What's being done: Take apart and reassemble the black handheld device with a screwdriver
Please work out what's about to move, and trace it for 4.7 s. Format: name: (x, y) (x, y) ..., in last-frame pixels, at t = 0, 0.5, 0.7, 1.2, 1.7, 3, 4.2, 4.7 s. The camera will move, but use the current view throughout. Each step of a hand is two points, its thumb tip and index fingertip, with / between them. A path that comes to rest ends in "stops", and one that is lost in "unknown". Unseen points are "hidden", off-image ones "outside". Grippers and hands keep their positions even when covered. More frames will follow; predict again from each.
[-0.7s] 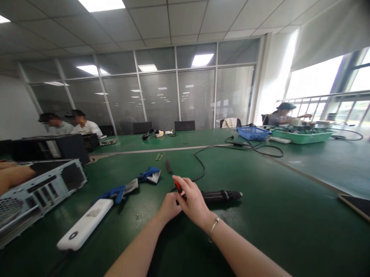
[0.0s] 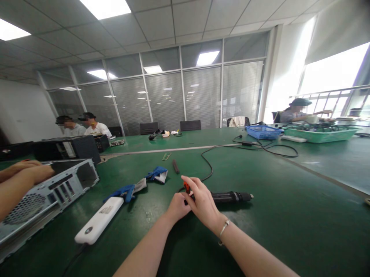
orange and black screwdriver: (188, 189) (188, 188) (187, 188) (187, 187) (187, 187) (215, 231) (221, 224) (219, 221)
black corded handheld device: (219, 198) (220, 199) (220, 199) (220, 198) (220, 198) (219, 199) (222, 199) (259, 192)
black plastic casing half: (216, 196) (217, 198) (218, 197) (217, 197) (217, 196) (216, 198) (218, 198) (254, 190)
left hand: (192, 202)/(195, 204) (193, 204)/(194, 205) (192, 203)/(194, 204) (193, 204)/(193, 207) (193, 203)/(195, 204) (199, 208)/(198, 194) (201, 210)/(197, 191) (216, 227)/(222, 219)
right hand: (189, 191)/(182, 177) (190, 190)/(182, 178) (189, 191)/(182, 178) (190, 190)/(182, 177) (189, 192)/(182, 175) (214, 238)/(199, 226) (231, 203)/(226, 194) unknown

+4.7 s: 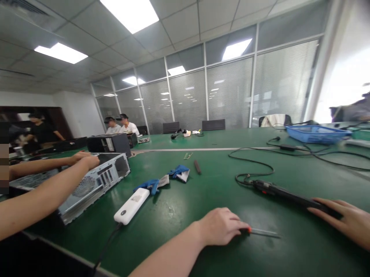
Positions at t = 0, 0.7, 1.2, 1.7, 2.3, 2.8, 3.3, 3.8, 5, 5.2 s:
black corded handheld device: (310, 207) outside outside outside outside stops
black plastic casing half: (298, 203) outside outside outside (354, 202) (349, 201) (314, 192) (241, 189) (242, 215) (242, 216)
left hand: (243, 236)/(251, 229) (243, 229)/(244, 225) (230, 201)/(229, 204) (232, 209)/(232, 208) (231, 211)/(232, 210) (230, 206)/(231, 209) (222, 195)/(223, 198) (216, 194)/(216, 187) (229, 227)/(226, 206) (229, 228)/(226, 206)

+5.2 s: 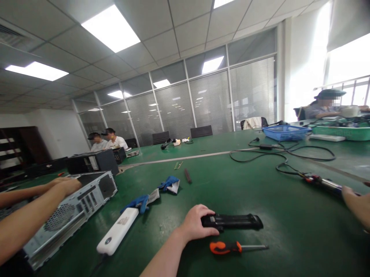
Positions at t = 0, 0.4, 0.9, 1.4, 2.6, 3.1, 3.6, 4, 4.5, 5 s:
black corded handheld device: (358, 196) (359, 195) (360, 194) (362, 190) (277, 191) (234, 200) stops
black plastic casing half: (232, 222) (232, 223) (228, 219) (228, 218) (230, 222) (229, 222) (230, 222) (230, 222) (230, 221) (227, 207)
left hand: (220, 238)/(216, 215) (219, 238)/(217, 216) (215, 230)/(216, 213) (216, 229)/(216, 213) (217, 234)/(216, 215) (218, 236)/(216, 215) (218, 237)/(216, 215) (218, 237)/(216, 215) (217, 234)/(215, 212) (209, 214)/(211, 198)

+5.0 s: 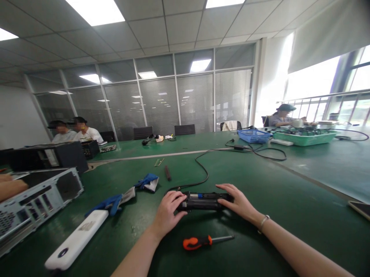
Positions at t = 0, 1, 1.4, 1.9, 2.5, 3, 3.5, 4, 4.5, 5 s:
black plastic casing half: (202, 205) (201, 197) (199, 197) (199, 198) stops
left hand: (185, 212)/(188, 197) (183, 201)/(186, 191) (180, 200)/(184, 191) (180, 201)/(184, 193) (182, 203)/(184, 192) (185, 206)/(185, 193) (185, 207)/(185, 193) (186, 207)/(186, 193) (183, 205)/(186, 194) (182, 206)/(186, 196)
right hand: (220, 200)/(216, 186) (215, 202)/(210, 190) (214, 202)/(208, 192) (214, 203)/(207, 193) (214, 201)/(207, 190) (215, 201)/(208, 192) (215, 201)/(208, 192) (215, 203)/(210, 195) stops

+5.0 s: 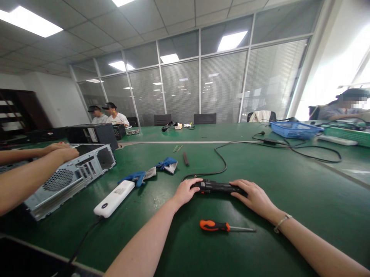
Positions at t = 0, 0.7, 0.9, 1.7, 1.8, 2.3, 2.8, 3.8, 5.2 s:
orange and black screwdriver: (225, 227) (225, 227) (225, 227) (222, 226) (219, 226) (230, 193) (224, 201) (217, 198) (221, 200)
black corded handheld device: (221, 189) (221, 189) (222, 190) (230, 203) (231, 203) (229, 201) (229, 199) (230, 201) (231, 202)
black plastic casing half: (218, 187) (218, 187) (218, 188) (223, 199) (226, 201) (220, 198) (217, 197) (222, 199) (226, 200)
left hand: (199, 189)/(204, 180) (200, 191)/(204, 182) (200, 191)/(204, 182) (204, 206)/(208, 195) stops
right hand: (233, 193)/(230, 184) (233, 193)/(230, 185) (233, 193)/(231, 186) (223, 227)/(220, 211) (216, 237)/(213, 224) (229, 200)/(237, 178) (229, 208)/(223, 191) (224, 206)/(215, 190) (222, 205)/(219, 191)

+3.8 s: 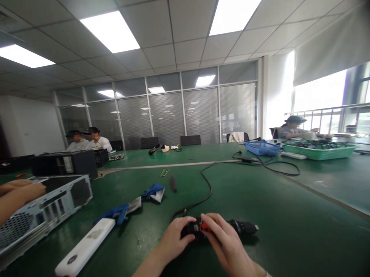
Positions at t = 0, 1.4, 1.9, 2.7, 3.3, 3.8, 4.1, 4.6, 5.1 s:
orange and black screwdriver: (205, 226) (209, 228) (209, 223) (204, 224) (208, 221) (207, 225) (208, 219) (207, 222) (205, 220)

